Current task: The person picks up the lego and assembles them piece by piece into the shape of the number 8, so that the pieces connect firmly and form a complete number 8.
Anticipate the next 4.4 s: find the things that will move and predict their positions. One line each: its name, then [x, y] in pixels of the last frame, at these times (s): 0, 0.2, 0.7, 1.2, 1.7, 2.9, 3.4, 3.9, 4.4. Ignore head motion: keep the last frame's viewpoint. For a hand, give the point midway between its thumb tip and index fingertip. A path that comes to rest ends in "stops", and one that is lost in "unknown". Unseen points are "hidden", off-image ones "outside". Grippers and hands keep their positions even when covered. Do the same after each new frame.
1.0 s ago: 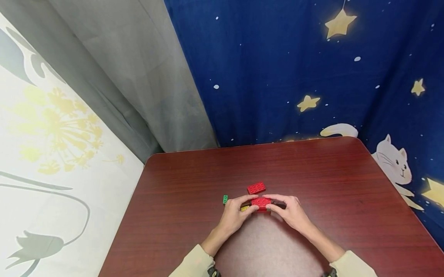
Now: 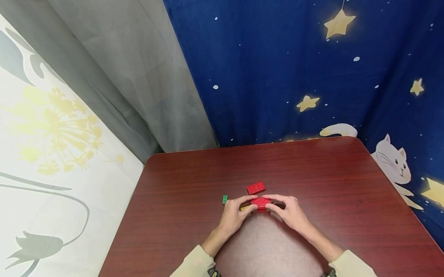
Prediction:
green lego brick: [225, 199] [225, 199] [225, 199] [225, 199] [225, 199] [225, 199] [225, 198] [229, 195] [240, 191]
left hand: [254, 203] [254, 203] [254, 203] [249, 196] [228, 186] [224, 197] [225, 198] [228, 195] [240, 192]

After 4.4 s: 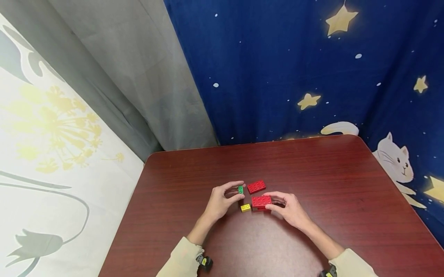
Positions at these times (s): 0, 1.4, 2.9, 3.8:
green lego brick: [241, 190] [253, 198] stops
left hand: [241, 191] [254, 200] stops

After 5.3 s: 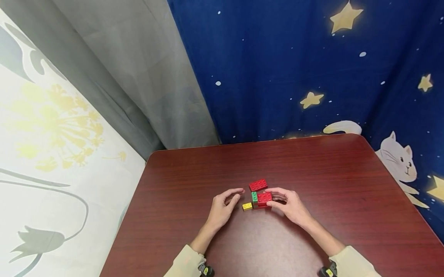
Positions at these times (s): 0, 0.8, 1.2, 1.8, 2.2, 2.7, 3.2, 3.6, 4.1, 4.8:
yellow lego brick: [247, 206] [247, 206] [247, 206] hidden hidden hidden [253, 218] [258, 218] [263, 219] [275, 204]
left hand: [238, 194] [238, 194] [238, 194] [241, 189] [244, 190] [248, 193] [250, 194] [252, 197] stops
right hand: [261, 198] [262, 197] [264, 192] [240, 216] [239, 215] [242, 216] [246, 218] [253, 219] [258, 220] [271, 205]

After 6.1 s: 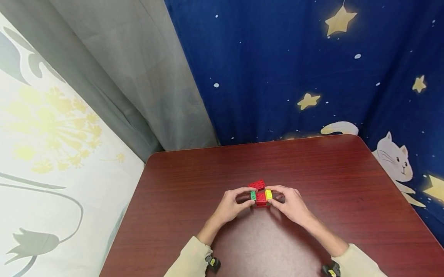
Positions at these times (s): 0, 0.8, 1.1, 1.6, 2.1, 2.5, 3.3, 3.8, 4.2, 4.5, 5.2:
left hand: [252, 197] [252, 195] [253, 196] [252, 196] [253, 196] [253, 196] [247, 183] [250, 186] [249, 186] [249, 187] [246, 183]

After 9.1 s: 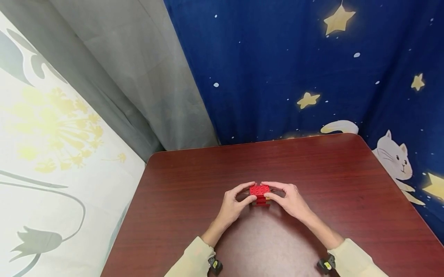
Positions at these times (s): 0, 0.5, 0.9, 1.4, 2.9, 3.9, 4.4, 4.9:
right hand: [259, 190] [260, 191] [260, 189] [260, 190] [260, 191] [263, 194] [264, 196] [264, 199]

